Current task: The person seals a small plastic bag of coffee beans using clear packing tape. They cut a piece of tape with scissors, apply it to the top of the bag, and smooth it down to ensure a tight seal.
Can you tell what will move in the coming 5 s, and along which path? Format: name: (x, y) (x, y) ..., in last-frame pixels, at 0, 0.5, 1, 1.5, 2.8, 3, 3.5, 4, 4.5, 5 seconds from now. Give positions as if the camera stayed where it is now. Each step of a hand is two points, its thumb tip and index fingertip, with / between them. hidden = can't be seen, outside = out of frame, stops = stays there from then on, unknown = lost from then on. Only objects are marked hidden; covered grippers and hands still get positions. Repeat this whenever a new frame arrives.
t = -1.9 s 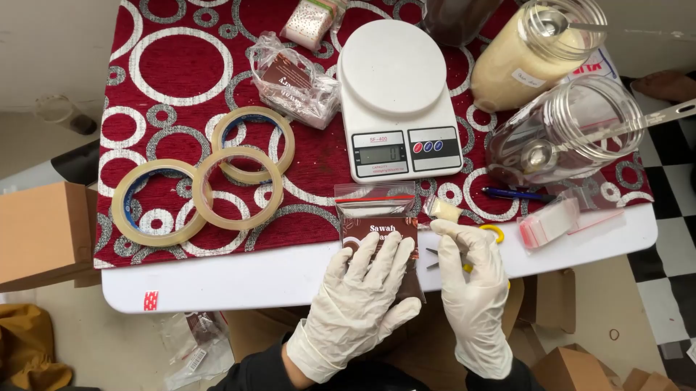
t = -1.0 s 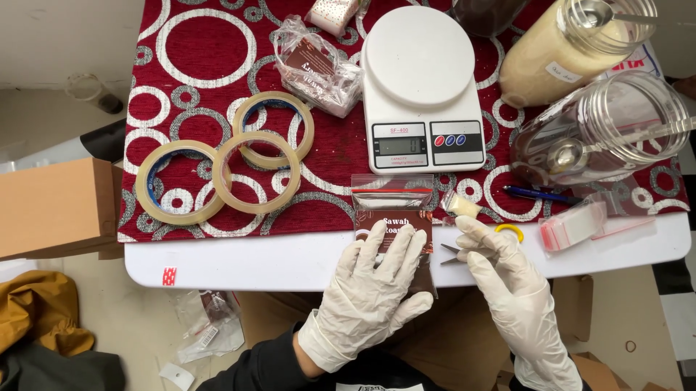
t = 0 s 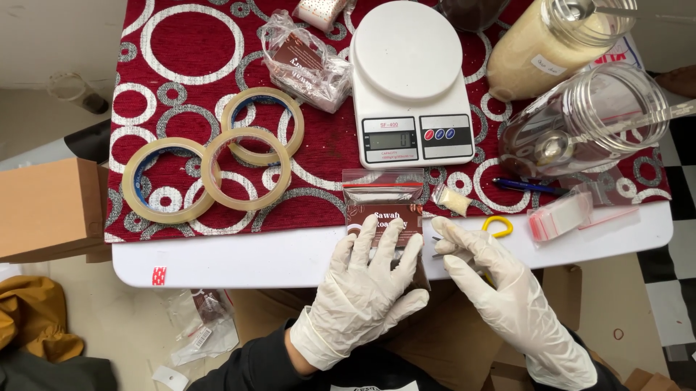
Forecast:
left hand: (427, 293)/(419, 238) (431, 289)/(431, 236) (429, 288)/(425, 237) (431, 285)/(427, 232) (430, 284)/(425, 233) (431, 284)/(428, 232) (434, 281)/(427, 230) (435, 279)/(422, 223) (433, 278)/(415, 223) (431, 275)/(412, 223)

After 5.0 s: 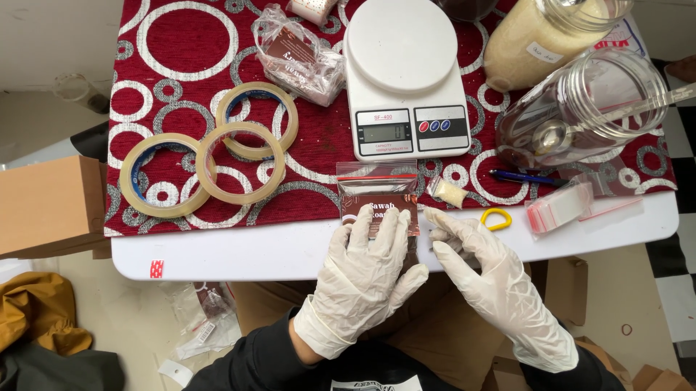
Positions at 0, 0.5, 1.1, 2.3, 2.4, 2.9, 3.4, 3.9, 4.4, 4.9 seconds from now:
left hand: (425, 267)/(405, 214) (420, 262)/(405, 216) (416, 280)/(403, 212) (413, 278)/(401, 214) (416, 276)/(401, 215) (414, 273)/(398, 219) (417, 272)/(402, 213) (413, 277)/(403, 213) (419, 279)/(398, 215) (423, 289)/(395, 223)
right hand: (440, 248)/(430, 214) (441, 246)/(430, 213) (437, 240)/(428, 211) (421, 228)/(494, 163) (410, 225)/(489, 162) (418, 238)/(462, 194) (431, 220)/(471, 170) (433, 216)/(473, 166) (416, 208)/(453, 155) (461, 211)/(517, 158)

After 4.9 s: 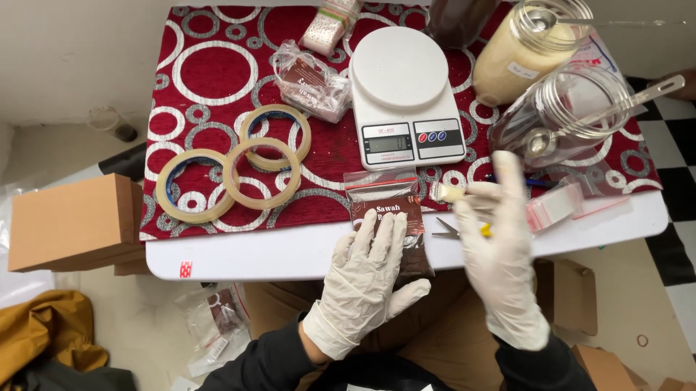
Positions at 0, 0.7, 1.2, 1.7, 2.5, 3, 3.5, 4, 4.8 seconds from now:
clear tape roll with red and white core: (262, 174) (262, 174) (262, 174) (262, 174) (339, 244) (353, 273) (352, 288) (345, 293) (293, 186)
left hand: (430, 282)/(402, 220) (246, 222)/(214, 186) (295, 233)/(291, 210) (288, 210)/(261, 176) (314, 261)/(331, 235) (325, 270)/(342, 257) (334, 264)/(343, 277) (318, 241)/(337, 259) (235, 142)/(258, 118)
right hand: (460, 206)/(505, 156) (641, 201)/(589, 233) (587, 170)/(575, 166) (475, 211)/(499, 142) (400, 220)/(374, 181) (378, 251)/(365, 177) (370, 279)/(351, 182) (361, 266)/(334, 186) (287, 209)/(237, 120)

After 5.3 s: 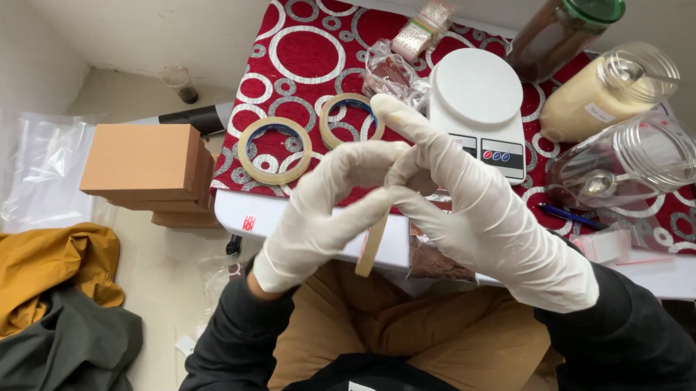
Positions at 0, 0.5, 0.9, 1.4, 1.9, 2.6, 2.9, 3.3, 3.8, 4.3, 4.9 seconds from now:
clear tape roll with red and white core: (373, 232) (372, 213) (369, 219) (381, 215) (384, 220) (390, 222) (407, 224) (400, 213) (384, 212) (356, 219) (352, 223)
yellow-handled scissors: (534, 258) (534, 258) (534, 258) (534, 258) (534, 258) (534, 258) (534, 258) (517, 263) (522, 258) (421, 207) (412, 209)
left hand: (396, 194)/(402, 153) (381, 180)/(378, 173) (383, 177)/(379, 182) (391, 175)/(388, 177) (393, 174)/(396, 178) (395, 175)/(401, 180) (396, 178)/(403, 182) (399, 169)/(405, 172) (384, 164)/(393, 169) (373, 161)/(386, 163) (370, 167)/(389, 165)
right hand: (392, 193)/(382, 107) (389, 180)/(386, 106) (387, 174)/(393, 117) (435, 183)/(549, 111) (375, 224)/(444, 158) (380, 218)/(433, 159) (513, 257)/(522, 223) (528, 284)/(527, 244) (520, 289)/(507, 234) (424, 247)/(408, 183) (420, 239)/(403, 188)

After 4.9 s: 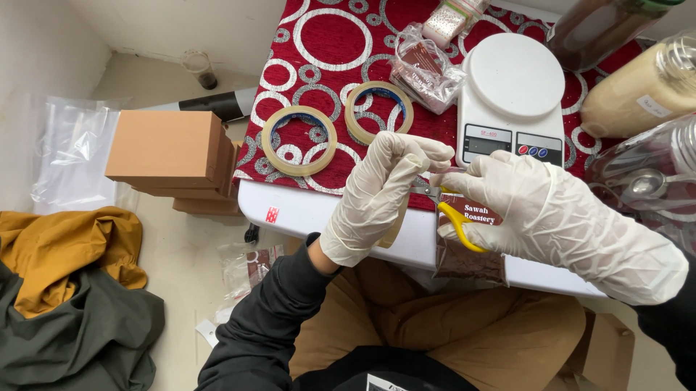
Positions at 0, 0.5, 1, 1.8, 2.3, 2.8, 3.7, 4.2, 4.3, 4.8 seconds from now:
clear tape roll with red and white core: (391, 217) (389, 221) (392, 222) (402, 212) (407, 208) (416, 212) (415, 218) (419, 221) (422, 224) (373, 172)
yellow-handled scissors: (449, 203) (451, 205) (452, 203) (444, 221) (567, 221) (541, 252) (553, 240) stops
left hand: (415, 158)/(434, 157) (416, 161)/(437, 158) (416, 160)/(432, 165) (415, 127)/(424, 140) (416, 121)/(431, 136) (432, 125)/(450, 151) (438, 140)/(439, 149) (436, 133)/(449, 158) (436, 135)/(453, 146) (427, 113)/(431, 84)
right hand: (455, 235)/(439, 180) (456, 234)/(447, 185) (457, 215)/(445, 183) (439, 269)/(427, 172) (552, 252)/(586, 230) (577, 266)/(564, 269) (445, 142)/(447, 130) (453, 154)/(459, 152) (464, 167)/(472, 154) (553, 155)/(559, 161)

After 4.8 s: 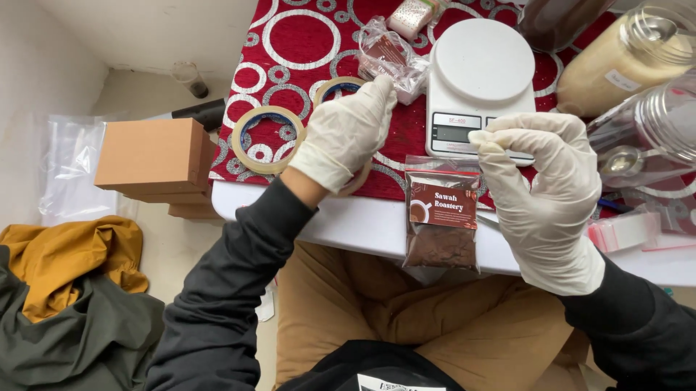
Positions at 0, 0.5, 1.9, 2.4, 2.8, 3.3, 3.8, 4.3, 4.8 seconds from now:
clear tape roll with red and white core: (335, 165) (333, 149) stops
left hand: (385, 104)/(386, 75) (404, 146)/(409, 125) (434, 265)/(429, 217) (433, 264)/(429, 217) (434, 264)/(427, 216) (434, 266)/(426, 217) (435, 265)/(427, 218) (428, 270)/(425, 224) (433, 265)/(425, 217)
right hand: (485, 135)/(490, 139) (518, 169)/(513, 162) (460, 222)/(456, 194) (534, 219)/(532, 176) (460, 232)/(449, 196) (434, 238)/(426, 197) (434, 245)/(425, 202) (423, 274)/(423, 212) (431, 252)/(424, 200)

